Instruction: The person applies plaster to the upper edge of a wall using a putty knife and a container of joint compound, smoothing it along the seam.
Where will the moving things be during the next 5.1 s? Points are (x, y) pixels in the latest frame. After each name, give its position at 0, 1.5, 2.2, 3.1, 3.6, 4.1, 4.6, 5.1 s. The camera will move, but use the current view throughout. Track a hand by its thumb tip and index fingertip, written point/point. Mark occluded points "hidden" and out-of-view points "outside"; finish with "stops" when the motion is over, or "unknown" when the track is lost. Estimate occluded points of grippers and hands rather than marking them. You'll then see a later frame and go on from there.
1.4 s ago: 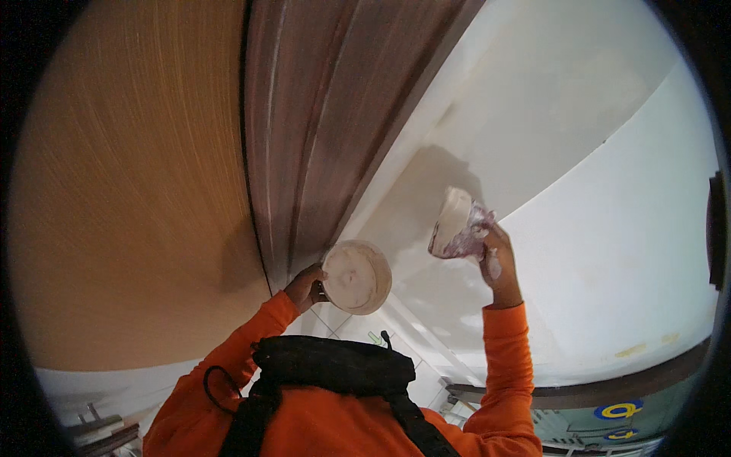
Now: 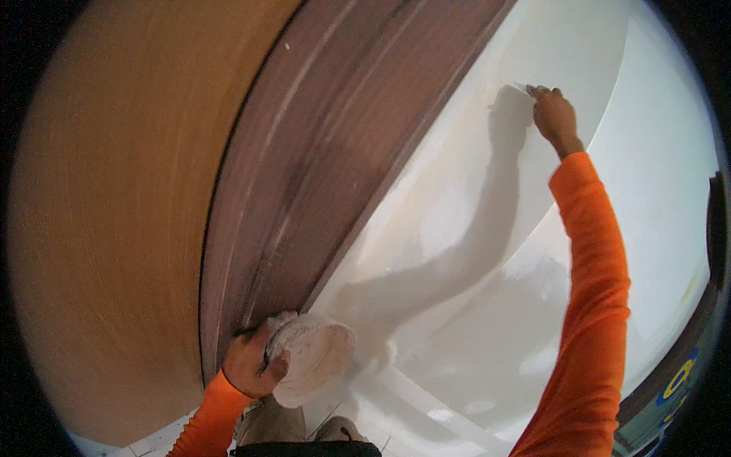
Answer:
round plastic container of joint compound: (311, 359) (320, 321) (337, 378) (314, 345) (309, 345) (311, 347) (311, 342) (307, 338)
purple putty knife: (527, 90) (471, 146) (501, 151) (516, 77) (398, 227) (499, 103) (515, 82) (464, 134)
left hand: (284, 353)/(285, 316) (311, 334)/(305, 276) (317, 386)/(308, 343) (296, 342)/(292, 298) (294, 349)/(292, 299) (289, 346)/(290, 301) (292, 342)/(290, 299) (292, 340)/(289, 298)
right hand: (543, 100)/(532, 87) (468, 165)/(468, 155) (515, 163)/(501, 147) (521, 91)/(519, 82) (417, 223)/(418, 208) (495, 121)/(496, 107) (518, 100)/(516, 87) (470, 148)/(476, 140)

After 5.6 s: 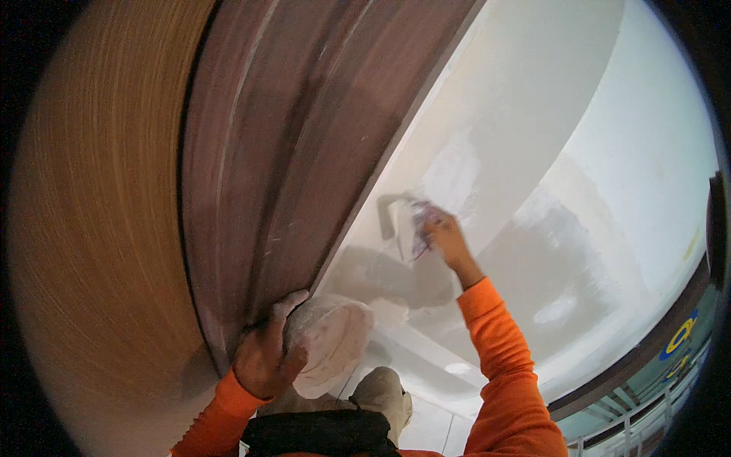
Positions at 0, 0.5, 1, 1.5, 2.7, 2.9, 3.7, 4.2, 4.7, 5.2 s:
round plastic container of joint compound: (329, 344) (326, 353) (364, 340) (379, 373) (326, 395) (333, 381) (332, 396) (292, 422) (361, 179) outside
purple putty knife: (413, 228) (498, 97) (483, 173) (560, 34) (561, 28) (565, 31) outside (591, 0) (568, 27) (573, 40)
left hand: (306, 343)/(297, 296) (296, 351)/(284, 305) (325, 350)/(305, 310) (335, 362)/(319, 342) (306, 398)/(299, 391) (314, 383)/(308, 378) (316, 394)/(310, 388) (265, 408)/(264, 404) (273, 145)/(298, 170) outside
right hand: (423, 226)/(415, 219) (500, 120)/(494, 109) (505, 171)/(492, 161) (588, 71)/(577, 40) (584, 51)/(573, 25) (586, 54)/(572, 28) outside unknown

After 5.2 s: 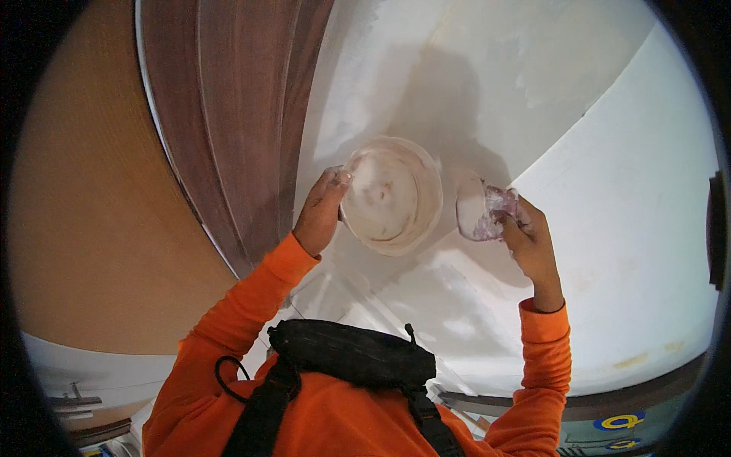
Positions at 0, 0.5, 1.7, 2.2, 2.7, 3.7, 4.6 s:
round plastic container of joint compound: (389, 195) (415, 200) (412, 192) (405, 204) (409, 226) (370, 266) hidden
purple putty knife: (483, 210) (437, 192) (420, 198) (404, 196) (396, 239) (535, 127) (586, 20)
left hand: (345, 175)/(361, 173) (398, 190)/(397, 175) (392, 208)/(384, 170) (366, 201)/(370, 172) (380, 196)/(391, 179) (353, 244)/(360, 242) unknown
right hand: (505, 221)/(491, 200) (451, 216)/(446, 209) (436, 193)/(426, 191) (416, 207)/(408, 191) (411, 243)/(397, 235) (550, 155)/(556, 133) (611, 48)/(601, 29)

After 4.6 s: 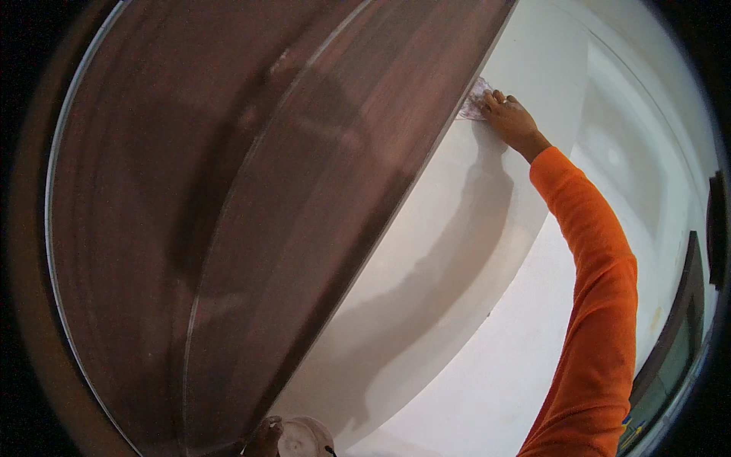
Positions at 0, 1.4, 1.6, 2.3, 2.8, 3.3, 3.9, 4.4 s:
round plastic container of joint compound: hidden hidden hidden hidden outside outside (280, 453) (320, 430)
purple putty knife: (475, 102) (483, 145) (480, 112) (471, 118) (488, 82) (390, 213) (441, 163) (451, 198)
right hand: (493, 117)/(485, 106) (502, 142)/(488, 131) (494, 129)/(481, 115) (475, 137)/(462, 120) (498, 91)/(494, 87) (403, 224)/(402, 214) (458, 188)/(449, 179) (462, 222)/(460, 215)

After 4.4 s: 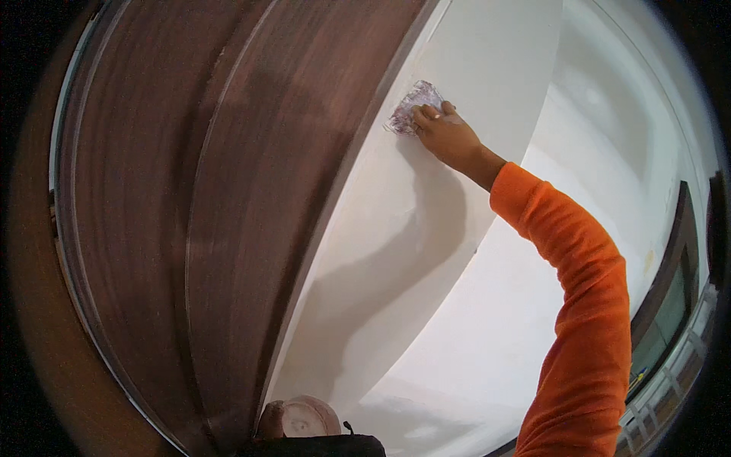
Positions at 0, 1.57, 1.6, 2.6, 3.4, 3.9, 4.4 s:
round plastic container of joint compound: (308, 419) (291, 449) (291, 448) outside (315, 452) outside outside
purple putty knife: (413, 110) (399, 225) (400, 227) (382, 183) (469, 337) (446, 352) outside
left hand: (286, 417)/(285, 412) (271, 441)/(271, 441) (273, 441)/(272, 441) (269, 451)/outside (288, 443)/(296, 444) outside outside
right hand: (434, 138)/(429, 130) (423, 217)/(410, 209) (424, 219)/(412, 210) (389, 214)/(380, 187) (477, 353)/(475, 341) (459, 363)/(455, 358) outside

